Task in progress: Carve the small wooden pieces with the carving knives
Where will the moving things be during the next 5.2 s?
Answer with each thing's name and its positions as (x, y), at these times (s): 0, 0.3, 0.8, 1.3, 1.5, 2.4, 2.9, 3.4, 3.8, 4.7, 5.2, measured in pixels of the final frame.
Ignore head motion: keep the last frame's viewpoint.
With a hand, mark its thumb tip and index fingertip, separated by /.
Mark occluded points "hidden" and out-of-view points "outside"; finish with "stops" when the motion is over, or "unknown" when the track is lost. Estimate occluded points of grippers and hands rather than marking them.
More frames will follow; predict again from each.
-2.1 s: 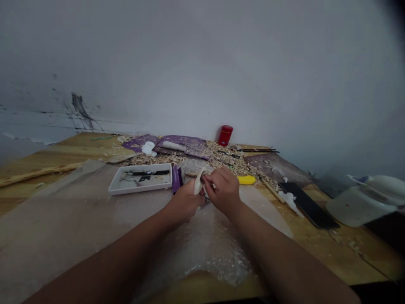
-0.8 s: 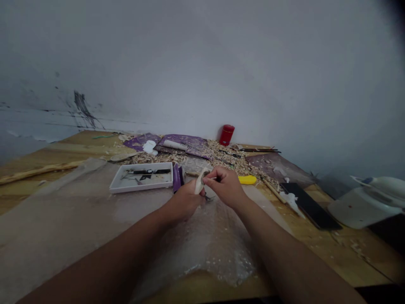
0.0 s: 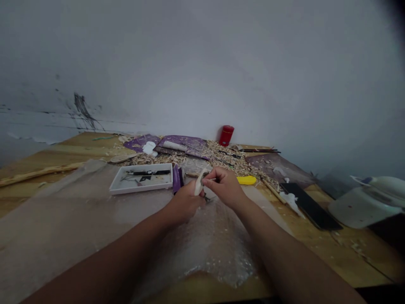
left hand: (204, 199)/(203, 195) (203, 198)/(208, 191) (203, 199)/(204, 194) (203, 200)/(206, 194) (203, 200)/(203, 196) (204, 200)/(203, 196) (202, 199)/(205, 194) (203, 200)/(203, 194) (203, 197)/(210, 186) (200, 194)/(205, 188) (202, 195)/(208, 186)

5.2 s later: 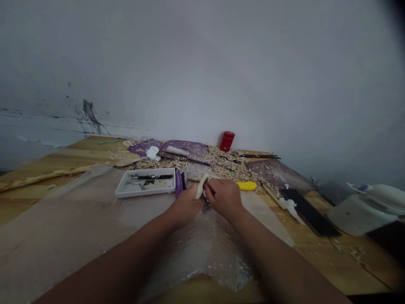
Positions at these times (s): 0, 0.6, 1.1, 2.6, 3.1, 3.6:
left hand: (204, 199)/(210, 191) (205, 199)/(209, 193) (200, 201)/(205, 197) stops

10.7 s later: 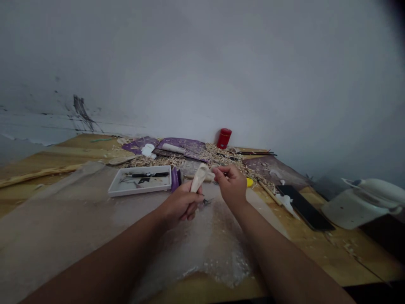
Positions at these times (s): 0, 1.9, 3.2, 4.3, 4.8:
small thin carving knife: (221, 173) (209, 179) (208, 180) (208, 181) (213, 177)
right hand: (216, 168)/(216, 171) (205, 177)/(204, 179) (205, 177)/(206, 181) (205, 179)/(205, 182) (205, 178)/(210, 180)

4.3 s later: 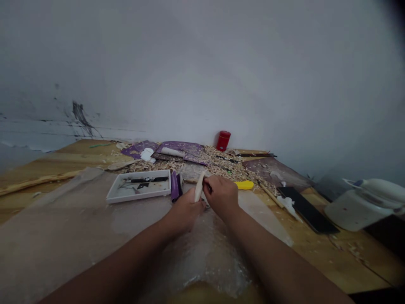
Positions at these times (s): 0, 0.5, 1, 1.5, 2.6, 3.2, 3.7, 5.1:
small thin carving knife: (208, 185) (213, 182) (213, 182) (213, 182) (220, 174) (213, 186) hidden hidden
left hand: (205, 204)/(208, 195) (207, 206)/(207, 201) (206, 205)/(206, 201) (209, 205)/(207, 202) (197, 183)/(202, 190) (196, 182)/(199, 199) (196, 182)/(196, 198) (201, 203)/(204, 188)
right hand: (205, 184)/(205, 186) (205, 183)/(210, 184) (206, 182)/(208, 190) (205, 183)/(211, 186) (214, 174)/(216, 178) (204, 189)/(204, 192) (200, 193)/(199, 200) (204, 187)/(204, 189)

